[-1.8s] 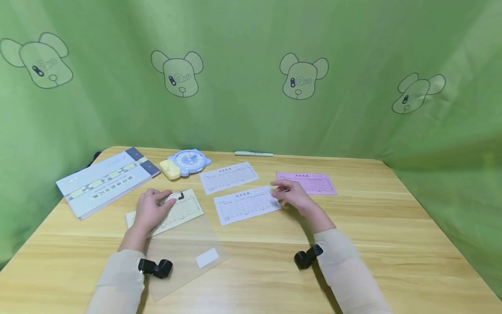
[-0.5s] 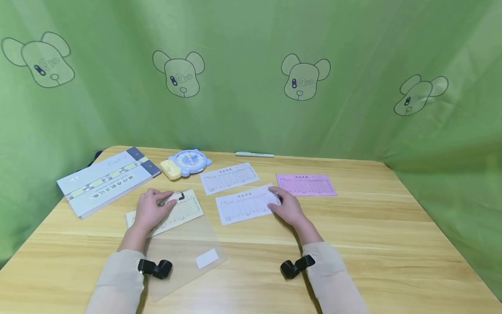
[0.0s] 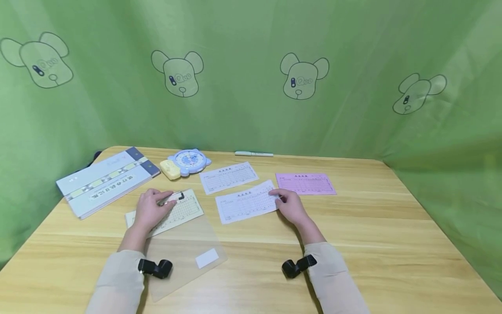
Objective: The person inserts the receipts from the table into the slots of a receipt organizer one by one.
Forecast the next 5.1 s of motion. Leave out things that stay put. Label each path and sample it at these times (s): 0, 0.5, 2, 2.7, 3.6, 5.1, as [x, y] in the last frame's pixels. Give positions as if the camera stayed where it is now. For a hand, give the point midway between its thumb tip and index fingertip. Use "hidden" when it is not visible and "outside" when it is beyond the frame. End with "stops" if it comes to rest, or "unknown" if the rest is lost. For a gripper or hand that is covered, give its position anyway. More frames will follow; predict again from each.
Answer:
white paper receipt: [247, 202] [248, 199] [187, 222] [172, 222] [169, 219] [164, 212]
right hand: [285, 196] [286, 197] [232, 209] [214, 214] [212, 212] [209, 206]

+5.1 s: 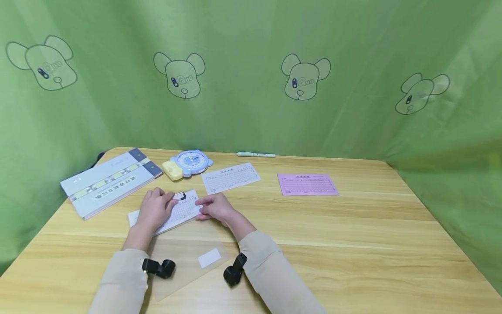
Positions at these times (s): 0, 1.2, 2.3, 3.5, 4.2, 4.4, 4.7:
right hand: [211, 207] [274, 189] [339, 177] [337, 181] [338, 182] [341, 184] [342, 188]

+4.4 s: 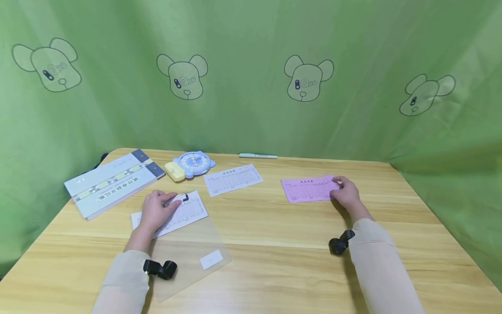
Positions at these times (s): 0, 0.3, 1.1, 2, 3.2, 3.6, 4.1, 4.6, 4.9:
pink paper receipt: [311, 188] [308, 189] [279, 181] [217, 209] [178, 221] [175, 220] [174, 219] stops
right hand: [344, 186] [345, 189] [318, 184] [258, 201] [217, 213] stops

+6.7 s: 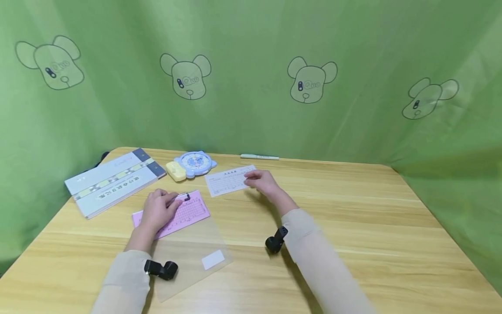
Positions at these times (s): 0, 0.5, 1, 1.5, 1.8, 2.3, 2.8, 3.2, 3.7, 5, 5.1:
white paper receipt: [235, 181] [235, 181] [236, 180] [235, 182] [235, 185] [236, 187] [236, 188] [237, 188] [236, 188] [223, 200] [222, 203]
right hand: [257, 179] [269, 170] [261, 173] [261, 178] [261, 180] [263, 178] [264, 180] [263, 181] [267, 181] [263, 192] [261, 196]

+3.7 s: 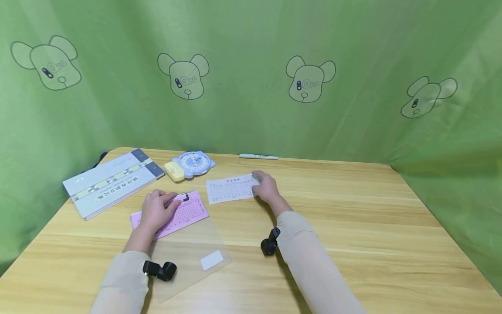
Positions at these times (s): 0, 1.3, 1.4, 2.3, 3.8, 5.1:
white paper receipt: [235, 188] [222, 200] [220, 203] [200, 215] [174, 221] [169, 214]
right hand: [266, 180] [262, 192] [260, 196] [241, 210] [215, 214] [213, 208]

